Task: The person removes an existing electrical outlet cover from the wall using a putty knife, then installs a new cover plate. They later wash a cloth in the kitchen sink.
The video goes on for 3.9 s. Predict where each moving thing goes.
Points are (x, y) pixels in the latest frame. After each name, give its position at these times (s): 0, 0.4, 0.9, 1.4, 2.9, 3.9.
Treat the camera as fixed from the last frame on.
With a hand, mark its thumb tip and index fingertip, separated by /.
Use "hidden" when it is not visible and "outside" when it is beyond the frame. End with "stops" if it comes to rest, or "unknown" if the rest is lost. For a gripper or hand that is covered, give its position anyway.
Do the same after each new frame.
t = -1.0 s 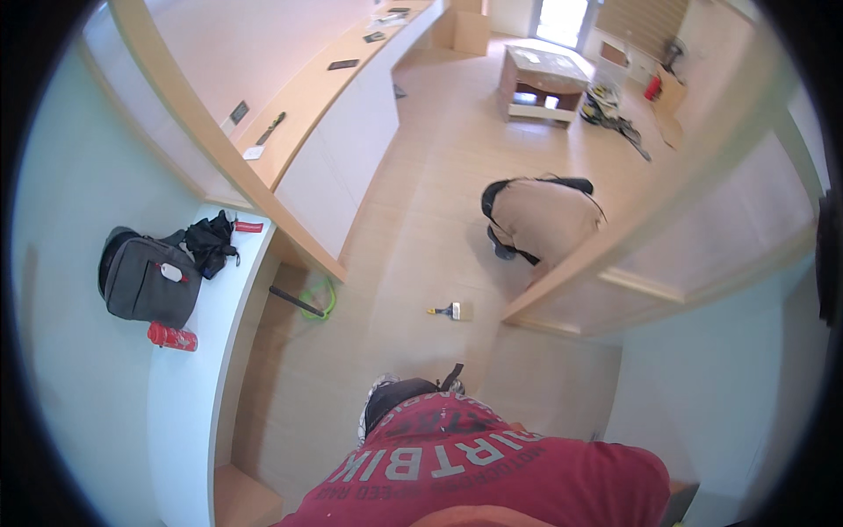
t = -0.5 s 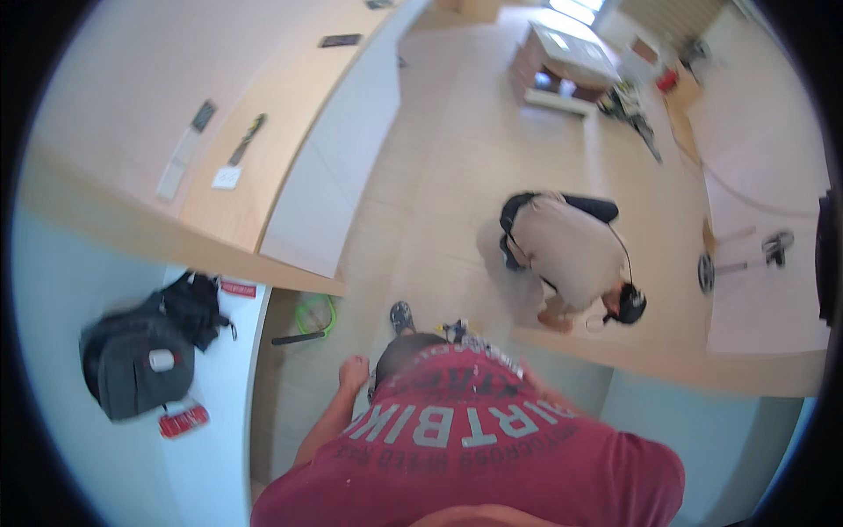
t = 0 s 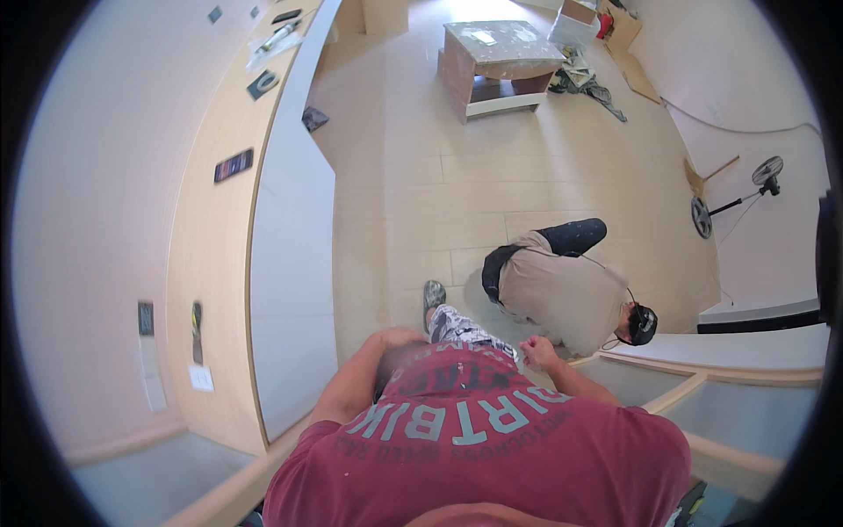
dark brown door: hidden hidden (750, 368) (750, 368) (750, 368) (755, 404)
left hand: (425, 339)/(427, 344) (371, 250)/(369, 269) (405, 137)/(403, 149) outside (728, 229)/(725, 238) (750, 288)/(748, 297)
right hand: (524, 340)/(524, 349) (506, 290)/(501, 309) (561, 175)/(557, 183) (751, 45)/(758, 43) (732, 250)/(727, 248) (777, 363)/(779, 363)

